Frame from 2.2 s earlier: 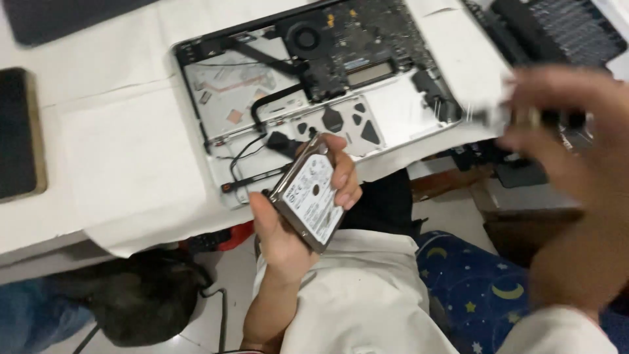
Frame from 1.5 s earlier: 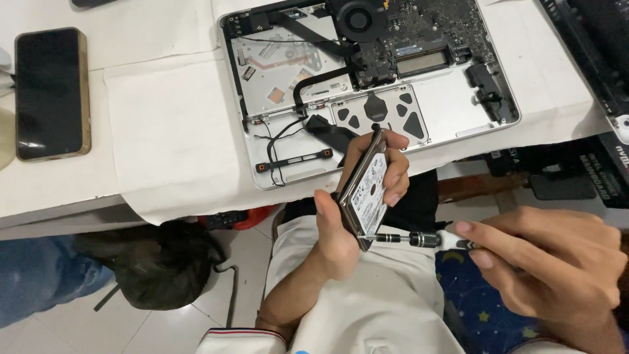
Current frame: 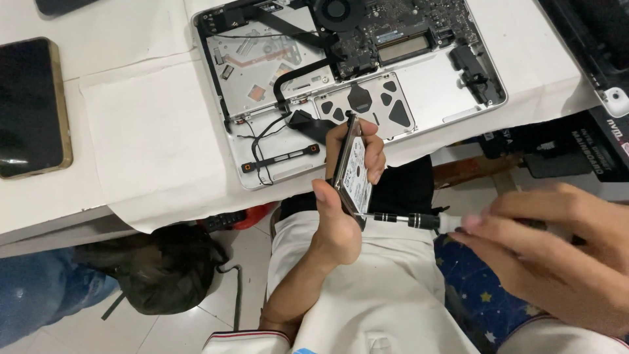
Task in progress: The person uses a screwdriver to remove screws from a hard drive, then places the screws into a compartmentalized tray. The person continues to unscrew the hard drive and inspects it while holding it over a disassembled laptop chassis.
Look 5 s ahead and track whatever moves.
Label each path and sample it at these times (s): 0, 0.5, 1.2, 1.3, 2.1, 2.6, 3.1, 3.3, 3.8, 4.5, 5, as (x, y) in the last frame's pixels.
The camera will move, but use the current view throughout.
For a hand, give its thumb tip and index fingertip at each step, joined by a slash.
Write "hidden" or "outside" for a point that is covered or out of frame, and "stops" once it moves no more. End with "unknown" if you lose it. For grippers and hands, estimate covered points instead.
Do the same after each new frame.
HGST laptop hard drive: (353, 174) (364, 172) (370, 161) (370, 161) (383, 162) (378, 175) (388, 223) (371, 227) (362, 243) (356, 264) (354, 188)
black and white precision screwdriver: (442, 223) (446, 218) (459, 215) (459, 214) (455, 216) (447, 216) (428, 231) (415, 254) (421, 278) (380, 243) (547, 197)
left hand: (314, 186)/(374, 136) (326, 183)/(384, 136) (384, 174)/(391, 132) (380, 173)/(392, 131) (397, 176)/(405, 136) (368, 188)/(404, 142) (398, 244)/(402, 216) (379, 241)/(383, 217) (367, 259)/(379, 231) (361, 281)/(364, 263) (306, 273)/(307, 279)
right hand: (461, 253)/(462, 213) (469, 223)/(474, 208) (478, 245)/(479, 204) (510, 247)/(473, 195) (467, 224)/(460, 206) (462, 228)/(461, 204) (415, 245)/(414, 219) (425, 254)/(408, 241) (416, 263)/(415, 268) (389, 244)/(377, 240) (512, 181)/(505, 182)

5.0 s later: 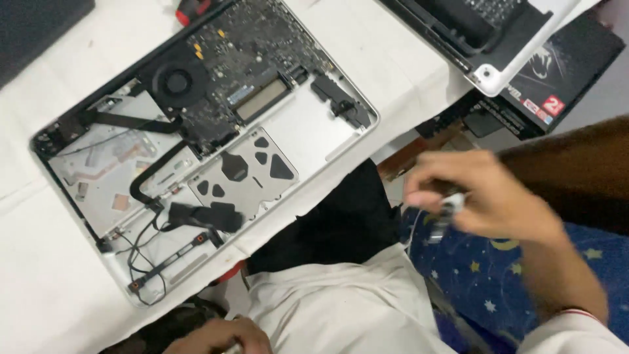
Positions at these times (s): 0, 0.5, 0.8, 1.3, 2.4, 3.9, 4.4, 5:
HGST laptop hard drive: (264, 260) (147, 143) outside outside (190, 18) (134, 15) (134, 11) (172, 44)
black and white precision screwdriver: (448, 209) outside outside outside outside (300, 24) (302, 26) (308, 41)
left hand: (262, 346)/(266, 351) (56, 65)/(181, 62) outside outside (164, 50)/outside (132, 19)/(197, 2) outside/(203, 12) (179, 65)/(211, 38)
right hand: (412, 203)/(410, 202) outside outside outside (228, 98)/(270, 18) (321, 41)/(309, 3) (322, 39)/(313, 5) (321, 35)/(324, 34)

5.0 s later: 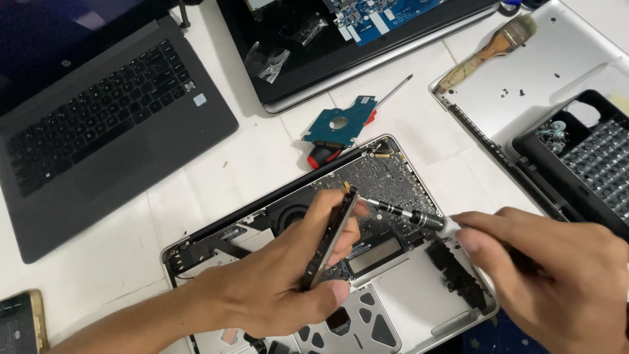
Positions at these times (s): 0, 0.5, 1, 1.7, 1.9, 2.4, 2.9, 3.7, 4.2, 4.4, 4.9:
HGST laptop hard drive: (330, 239) (320, 246) (325, 262) (333, 250) (334, 249) (335, 248) (386, 215) (485, 69) (476, 72) (475, 71) (516, 72)
black and white precision screwdriver: (444, 227) (451, 223) (460, 228) (454, 238) (450, 229) (454, 223) (519, 208) (584, 68) (587, 63) (620, 30) (601, 4)
left hand: (346, 285)/(357, 223) (340, 279)/(366, 223) (333, 297)/(370, 237) (355, 293)/(369, 225) (350, 295)/(362, 224) (351, 289)/(364, 222) (401, 263)/(418, 200) (508, 81)/(517, 66) (497, 81)/(504, 71) (492, 80)/(510, 64) (544, 71)/(514, 94)
right hand: (463, 232)/(462, 224) (461, 251)/(468, 214) (465, 250)/(481, 219) (444, 277)/(466, 216) (453, 254)/(461, 219) (450, 257)/(468, 196) (517, 232)/(525, 196) (609, 46)/(578, 68) (582, 75)/(588, 59) (601, 53)/(588, 30) (542, 32)/(556, 7)

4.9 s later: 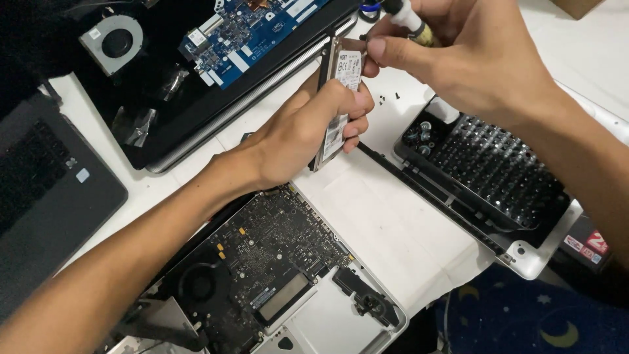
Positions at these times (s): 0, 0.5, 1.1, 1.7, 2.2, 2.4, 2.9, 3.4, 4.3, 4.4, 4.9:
HGST laptop hard drive: (337, 100) (330, 98) (333, 97) (321, 96) (226, 140) (198, 159) (159, 229) (181, 253) (206, 253) (203, 253) (201, 226)
black and white precision screwdriver: (405, 16) (383, 42) (417, 11) (449, 9) (398, 52) (400, 34) (341, 186) (264, 234) stops
left hand: (359, 95)/(345, 120) (340, 77)/(367, 87) (345, 76)/(370, 85) (330, 65)/(362, 84) (200, 103)/(258, 103) (172, 129)/(228, 117) (134, 244)/(188, 162) (160, 337)/(204, 186) (183, 267)/(247, 231) (169, 269)/(244, 228) (164, 297)/(202, 175)
right hand: (368, 49)/(370, 25) (378, 52)/(377, 56) (371, 47)/(373, 51) (404, 42)/(400, 31) (396, 89)/(407, 76) (393, 67)/(409, 67) (344, 196)/(346, 172) (206, 316)/(203, 223) (214, 302)/(205, 223) (216, 300)/(207, 219) (236, 275)/(217, 187)

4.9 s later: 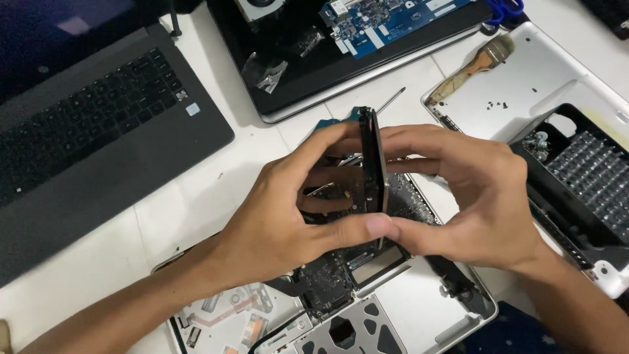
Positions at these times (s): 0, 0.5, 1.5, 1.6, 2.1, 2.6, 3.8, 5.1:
HGST laptop hard drive: (374, 172) (368, 179) (338, 219) (324, 207) (292, 187) (297, 196) (306, 198) (308, 201)
black and white precision screwdriver: (465, 185) (465, 185) (465, 185) (465, 185) (447, 229) (402, 236) (394, 231) (402, 230)
left hand: (383, 219)/(375, 127) (379, 207)/(380, 135) (359, 229)/(374, 238) (345, 234)/(371, 192) (306, 215)/(335, 167) (312, 231)/(344, 175) (327, 256)/(342, 186) (334, 248)/(345, 181)
right hand: (380, 228)/(384, 142) (377, 237)/(372, 143) (403, 247)/(403, 154) (450, 202)/(452, 160) (483, 246)/(467, 215) (441, 259)/(425, 229) (422, 275)/(421, 217) (416, 249)/(423, 224)

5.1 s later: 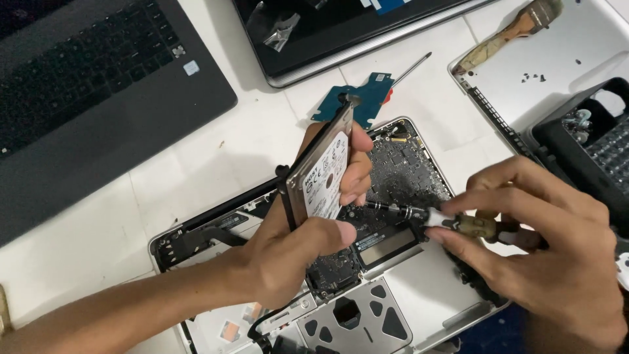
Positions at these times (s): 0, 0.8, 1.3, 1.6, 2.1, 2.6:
HGST laptop hard drive: (320, 179) (319, 179) (295, 164) (280, 149) (246, 106) (242, 106)
black and white precision screwdriver: (439, 219) (433, 220) (432, 236) (487, 202) (403, 230) (376, 224)
left hand: (348, 232)/(364, 157) (346, 230)/(361, 154) (339, 192)/(342, 160) (324, 178)/(334, 136) (269, 131)/(293, 70) (263, 135)/(292, 70)
right hand: (432, 234)/(443, 208) (432, 234)/(429, 213) (438, 233)/(434, 215) (455, 236)/(468, 215) (421, 215)/(398, 212) (398, 222)/(399, 211)

